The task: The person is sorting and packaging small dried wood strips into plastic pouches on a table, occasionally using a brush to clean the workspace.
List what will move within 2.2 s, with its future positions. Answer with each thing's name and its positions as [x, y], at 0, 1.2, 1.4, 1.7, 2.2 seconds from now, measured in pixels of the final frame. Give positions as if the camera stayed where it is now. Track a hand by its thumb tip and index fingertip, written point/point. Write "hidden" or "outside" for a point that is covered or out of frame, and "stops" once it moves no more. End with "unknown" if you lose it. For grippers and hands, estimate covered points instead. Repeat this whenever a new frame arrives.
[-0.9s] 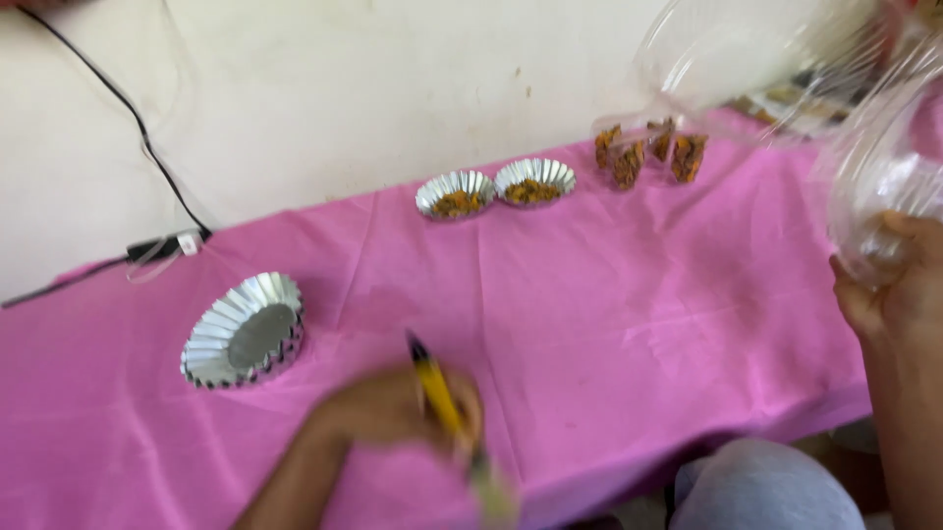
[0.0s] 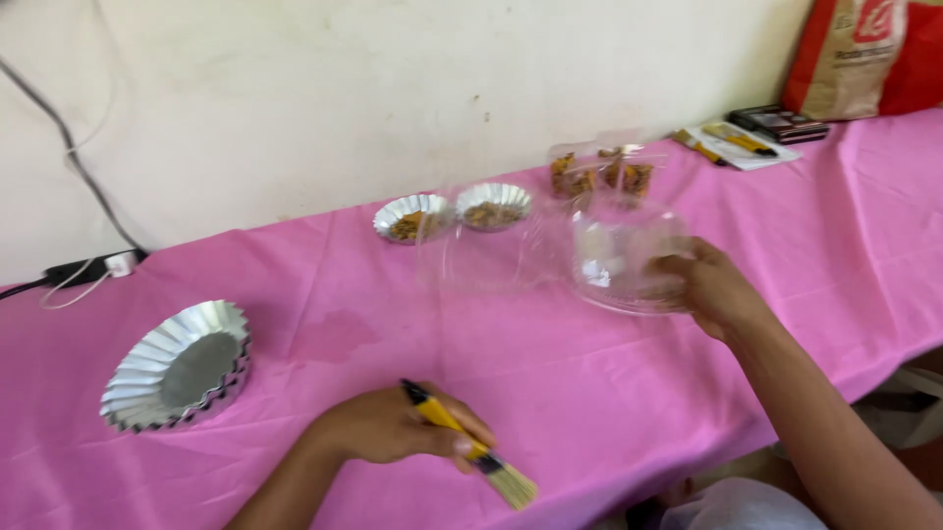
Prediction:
yellow-handled paintbrush: [464, 442] [396, 350] [388, 335] [354, 359] [354, 340]
clear plastic clamshell container: [567, 253] [475, 292] stops
left hand: [473, 447]/[494, 440] [403, 375]/[404, 369] [401, 354]/[395, 354] [366, 368]/[361, 360] [364, 363]/[358, 360]
right hand: [657, 261]/[653, 249] [573, 288]/[587, 265] [573, 251]/[584, 233] [491, 217]/[494, 211] [439, 224]/[444, 229]

